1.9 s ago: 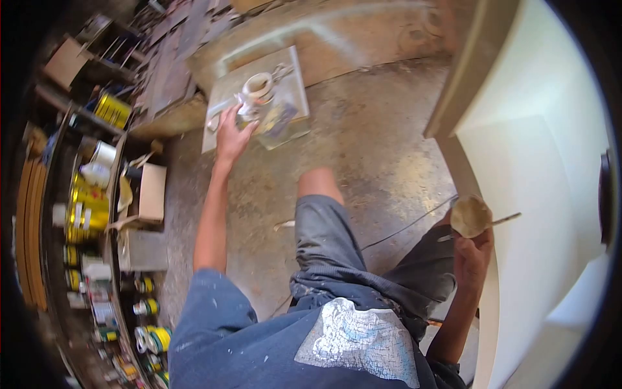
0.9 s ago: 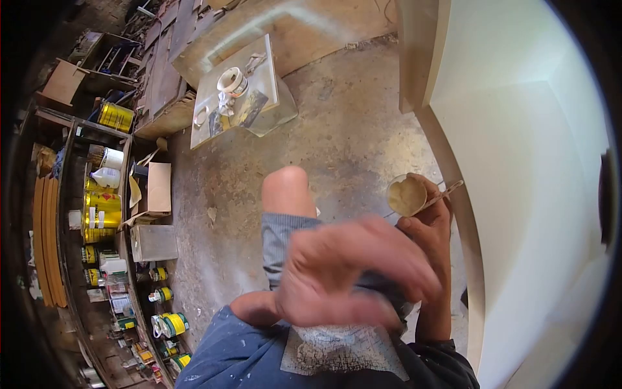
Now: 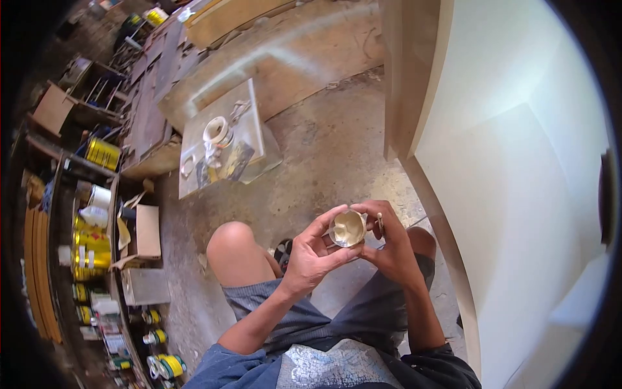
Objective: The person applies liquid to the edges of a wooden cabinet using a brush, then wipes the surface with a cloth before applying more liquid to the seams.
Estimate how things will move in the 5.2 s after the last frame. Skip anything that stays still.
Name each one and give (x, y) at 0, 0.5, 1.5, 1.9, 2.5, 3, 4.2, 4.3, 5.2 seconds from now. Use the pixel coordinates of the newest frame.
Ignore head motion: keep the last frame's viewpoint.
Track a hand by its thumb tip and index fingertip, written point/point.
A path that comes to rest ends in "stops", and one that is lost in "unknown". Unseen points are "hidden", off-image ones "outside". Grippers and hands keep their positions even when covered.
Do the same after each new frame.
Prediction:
small round cup of cream liquid: (347, 229) (274, 166) hidden hidden hidden hidden hidden hidden hidden
thin white paintbrush: (380, 226) (379, 193) hidden hidden hidden hidden hidden hidden hidden
left hand: (353, 251)/(344, 207) (279, 186)/(274, 153) unknown
right hand: (352, 248)/(355, 208) (362, 180)/(355, 180) unknown

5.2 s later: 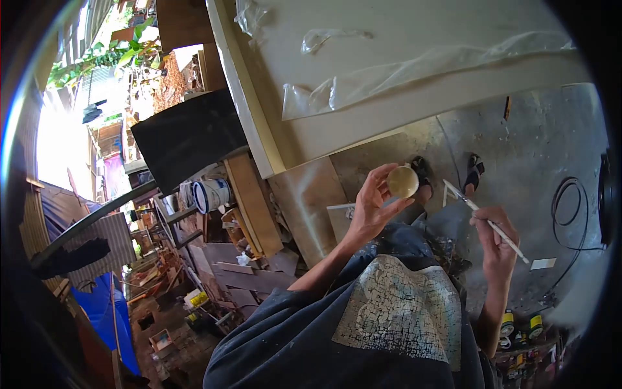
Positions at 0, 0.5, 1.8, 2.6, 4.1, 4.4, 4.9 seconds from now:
small round cup of cream liquid: (402, 182) (362, 189) (324, 207) stops
thin white paintbrush: (486, 220) (442, 224) (364, 185) (350, 182) stops
left hand: (409, 203)/(395, 165) (372, 206)/(355, 175) (335, 217)/(317, 198) stops
right hand: (479, 219)/(476, 214) (446, 227)/(439, 211) (365, 189)/(368, 183) (355, 185)/(355, 177) stops

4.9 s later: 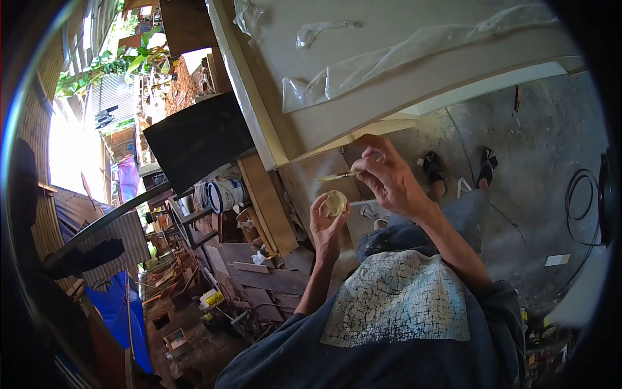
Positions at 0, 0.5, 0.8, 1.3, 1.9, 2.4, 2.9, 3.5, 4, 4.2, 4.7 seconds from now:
thin white paintbrush: (352, 173) (347, 177) (349, 175) (338, 183) (334, 186) (342, 181) (373, 174) (372, 165) (362, 162) (365, 170) (384, 174)
right hand: (357, 175)/(355, 167) (356, 179)/(355, 169) (356, 176)/(354, 168) (350, 181)/(347, 173) (347, 185)/(342, 175) (351, 183)/(347, 174) (380, 176)/(379, 170) (363, 149)/(354, 134) (360, 150)/(358, 141) (364, 158)/(365, 150) (380, 170)/(380, 158)

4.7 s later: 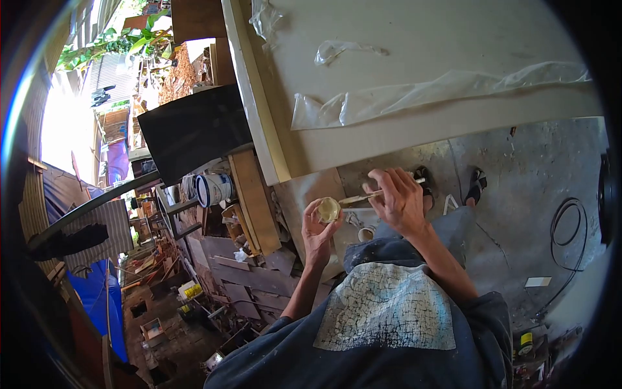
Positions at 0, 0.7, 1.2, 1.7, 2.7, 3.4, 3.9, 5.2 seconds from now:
small round cup of cream liquid: (328, 210) (407, 252) (373, 284) (346, 307) (349, 300) (331, 284) (338, 260) (297, 222)
thin white paintbrush: (377, 193) (398, 232) (368, 277) (340, 305) (345, 296) (328, 275) (338, 253) (295, 216)
white cloth rag: hidden hidden (373, 244) (373, 244) (366, 256) (411, 218) (452, 214) (382, 176)
left hand: (338, 221)/(322, 201) (420, 267)/(399, 237) (387, 291)/(366, 275) (355, 310)/(339, 303) (356, 303)/(343, 298) (342, 290)/(320, 276) (350, 269)/(325, 251) (307, 232)/(291, 210)
right hand: (374, 187)/(375, 176) (412, 234)/(406, 227) (392, 253)/(386, 250) (391, 249)/(390, 246) (376, 258)/(375, 255) (412, 218)/(410, 212) (450, 213)/(448, 206) (385, 176)/(383, 166)

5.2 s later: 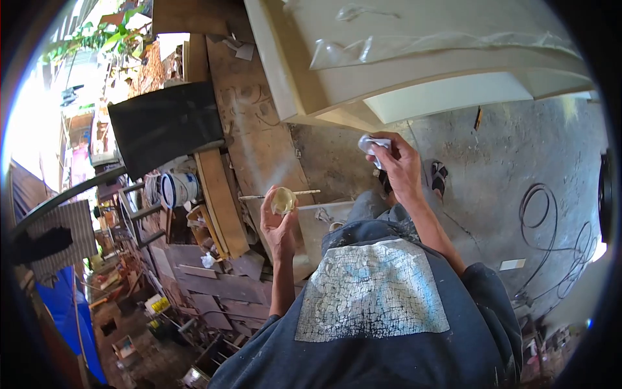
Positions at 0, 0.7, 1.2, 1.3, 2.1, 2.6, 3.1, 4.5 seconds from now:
white cloth rag: (372, 146) (351, 133) (348, 133) (340, 131) (343, 134) stops
right hand: (375, 146)/(372, 138) (351, 135)/(350, 123) (344, 132)/(345, 120) (341, 132)/(343, 118) (338, 131)/(343, 120) (339, 135)/(342, 122) (338, 132)/(340, 120) (339, 136)/(343, 124)

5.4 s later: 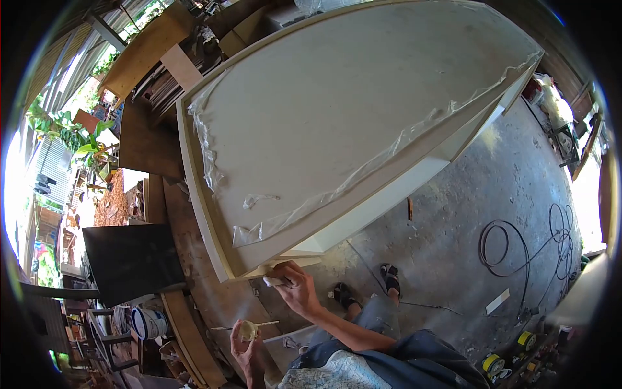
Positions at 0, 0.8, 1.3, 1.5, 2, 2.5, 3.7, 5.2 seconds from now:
small round cup of cream liquid: (247, 332) (250, 331) (250, 330) (251, 329) (249, 330) (250, 330) (283, 321) (302, 295)
thin white paintbrush: (245, 326) (246, 325) (245, 324) (246, 324) (246, 324) (248, 325) (277, 313) (332, 290)
white cloth rag: (275, 281) (281, 278) (284, 275) (282, 276) (291, 272) (284, 274) (305, 160) (327, 159)
left hand: (258, 337)/(241, 323) (260, 337)/(243, 322) (259, 336)/(241, 321) (260, 337)/(242, 321) (259, 337)/(241, 321) (260, 337)/(242, 321) (295, 333)/(277, 310) (312, 308)/(293, 284)
right hand: (271, 283)/(270, 274) (275, 278)/(274, 273) (274, 280)/(271, 274) (273, 280)/(271, 274) (285, 275)/(285, 268) (279, 276)/(275, 268) (330, 210)/(305, 199) (349, 293)/(337, 284)

